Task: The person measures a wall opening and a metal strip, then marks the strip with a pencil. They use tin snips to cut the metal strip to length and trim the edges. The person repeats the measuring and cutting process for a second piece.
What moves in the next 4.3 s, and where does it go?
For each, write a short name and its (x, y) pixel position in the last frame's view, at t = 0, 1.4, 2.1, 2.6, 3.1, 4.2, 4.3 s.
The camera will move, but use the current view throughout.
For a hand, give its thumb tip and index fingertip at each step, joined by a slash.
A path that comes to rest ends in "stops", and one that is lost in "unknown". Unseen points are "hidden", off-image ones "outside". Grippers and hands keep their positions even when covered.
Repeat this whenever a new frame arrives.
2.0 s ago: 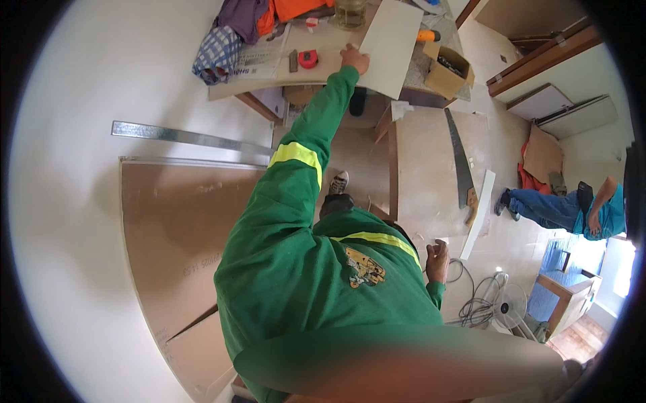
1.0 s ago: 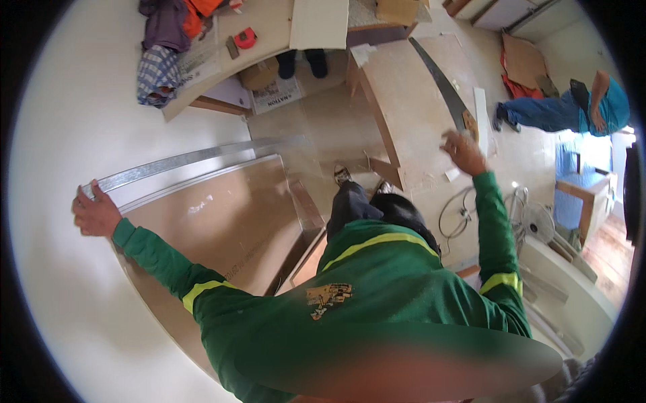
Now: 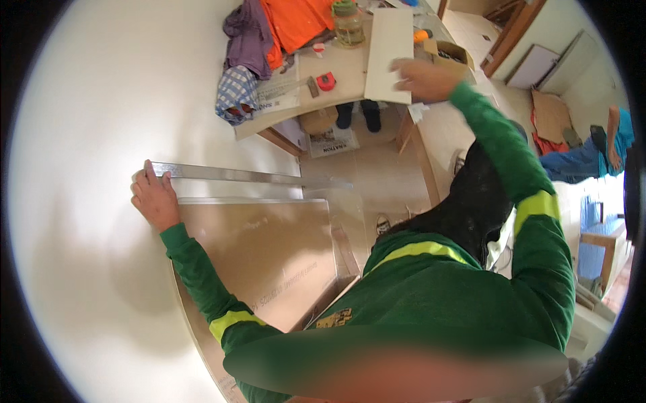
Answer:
red tape measure: (326, 82) (281, 230) (95, 159) (36, 167) (49, 125) outside outside
left hand: (163, 175)/(146, 160) (282, 221)/(272, 216) (98, 156)/(97, 133) (39, 170)/(30, 164) (50, 166)/(49, 173) unknown
right hand: (401, 87)/(398, 75) (359, 72)/(358, 68) (323, 107)/(314, 96) (416, 131)/(411, 125) (483, 116)/(478, 115) unknown

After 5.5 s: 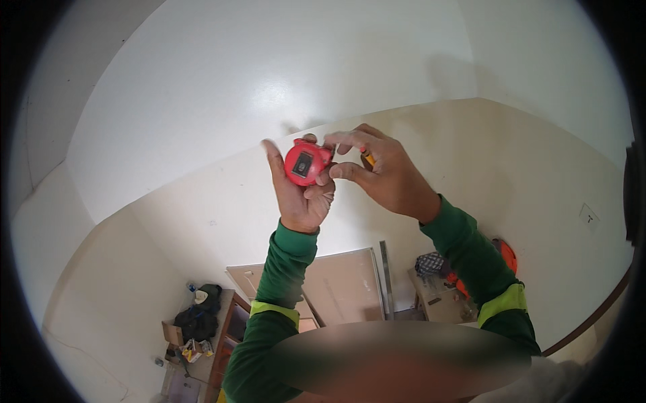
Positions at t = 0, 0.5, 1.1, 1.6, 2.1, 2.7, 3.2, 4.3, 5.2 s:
red tape measure: (306, 163) (308, 165) (96, 69) (102, 42) (101, 36) (98, 32) (98, 30) (99, 34) (146, 176)
yellow pencil: (368, 157) (345, 126) outside outside outside outside outside outside hidden
left hand: (273, 143)/(314, 137) (340, 160)/(305, 118) (118, 57)/(117, 54) (113, 27)/(110, 26) (118, 13)/(109, 20) (113, 13)/(106, 21) (115, 10)/(106, 18) (118, 9)/(109, 18) (148, 168)/(146, 163)
right hand: (343, 169)/(338, 147) (311, 131)/(322, 130) outside unknown

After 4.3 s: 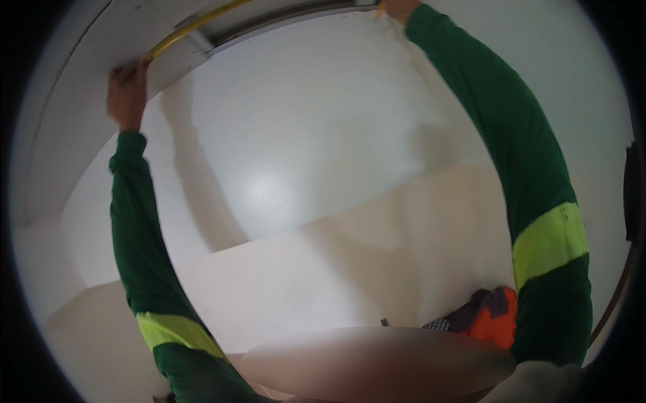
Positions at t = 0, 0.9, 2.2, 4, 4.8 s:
red tape measure: (131, 71) (149, 220) (355, 269) (362, 277) (397, 365)
yellow pencil: (381, 11) hidden outside hidden hidden
left hand: (149, 55)/(138, 62) (153, 212)/(151, 209) (361, 273)/(362, 269) (366, 277)/(370, 272) (403, 363)/(404, 363)
right hand: outside (381, 167)/(381, 161) outside unknown

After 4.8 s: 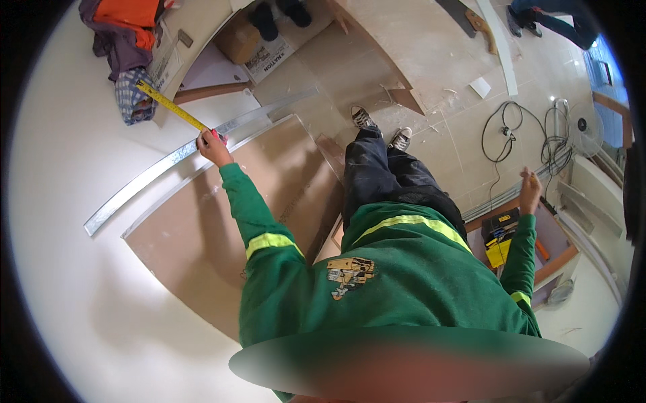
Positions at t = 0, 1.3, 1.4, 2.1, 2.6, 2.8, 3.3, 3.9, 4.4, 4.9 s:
red tape measure: (212, 139) (493, 174) (491, 171) (423, 56) (412, 53) (430, 69) (448, 82) (451, 82) (440, 76) (423, 52)
long silver metal strip: (190, 148) (514, 190) (510, 185) (429, 61) (415, 58) (419, 65) (419, 63) (417, 61) (409, 54) (410, 53)
yellow pencil: hidden hidden hidden (505, 136) (490, 128) (478, 151) (467, 192) (503, 152) (482, 110) (489, 115)
left hand: (203, 129)/(207, 128) (493, 194)/(490, 187) (488, 187)/(485, 181) (426, 64)/(423, 64) (419, 58)/(415, 56) (435, 74)/(431, 71) (452, 88)/(448, 84) (454, 87)/(450, 82) (447, 82)/(439, 72) (425, 59)/(416, 51)
right hand: (527, 169)/(523, 171) (559, 248)/(577, 240) (556, 243)/(570, 233) (502, 137)/(509, 133) (483, 129)/(492, 128) (473, 146)/(481, 148) (468, 189)/(467, 188) (501, 148)/(495, 147) (483, 113)/(480, 112) (488, 117)/(487, 115)

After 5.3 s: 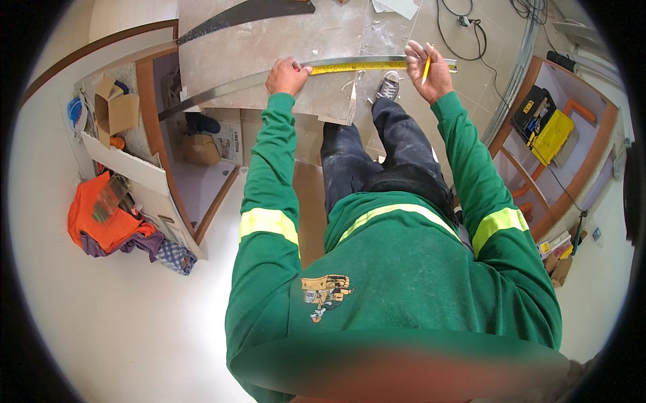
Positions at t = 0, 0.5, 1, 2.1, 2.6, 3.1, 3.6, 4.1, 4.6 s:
red tape measure: (300, 71) (300, 71) (299, 71) (300, 72) (300, 72) (360, 109) (250, 194) (147, 200) (150, 202)
yellow pencil: (426, 69) (398, 48) (352, 68) (349, 64) (351, 62) (422, 104) (356, 131) (390, 123) (354, 128)
left hand: (309, 69)/(295, 71) (311, 69)/(298, 71) (311, 70)/(298, 71) (313, 70)/(298, 70) (313, 70)/(300, 71) (376, 115)/(371, 107) (250, 172)/(254, 163) (150, 186)/(148, 190) (166, 217)/(170, 224)
right hand: (423, 43)/(406, 44) (392, 41)/(380, 41) (337, 67)/(335, 65) (330, 66)/(331, 64) (333, 62)/(333, 61) (408, 92)/(412, 89) (331, 124)/(328, 115) (367, 110)/(372, 104) (338, 116)/(346, 111)

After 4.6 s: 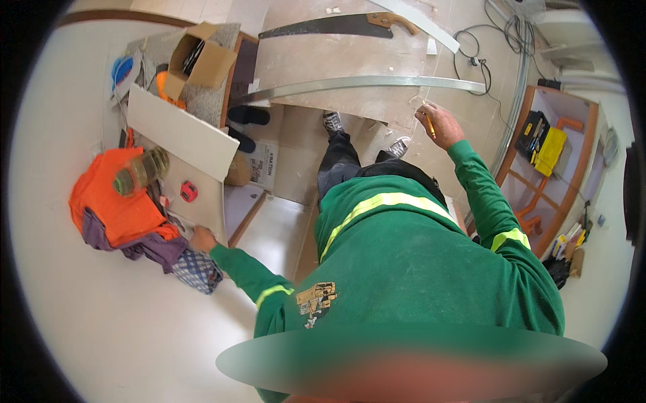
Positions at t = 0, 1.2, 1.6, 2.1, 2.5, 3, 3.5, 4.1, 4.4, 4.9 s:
yellow pencil: (430, 126) (439, 147) (409, 94) (413, 115) (413, 88) (221, 169) (183, 173) stops
metal try square: (189, 229) (382, 84) (386, 86) (386, 82) (371, 84) (221, 227) (203, 222) stops
left hand: (196, 221)/(197, 231) (376, 95)/(387, 83) (376, 97)/(388, 84) (378, 96)/(389, 85) (375, 99)/(370, 86) (231, 225)/(220, 225) (208, 214)/(204, 215) (311, 86)/(313, 74) (255, 74)/(258, 56) (159, 69)/(148, 64)
right hand: (419, 115)/(421, 114) (438, 133)/(430, 140) (403, 89)/(404, 82) (405, 107)/(404, 103) (404, 90)/(404, 96) (237, 176)/(246, 168) (263, 155)/(272, 147) (462, 198)/(466, 199) (449, 192)/(452, 193) (466, 135)/(466, 136)

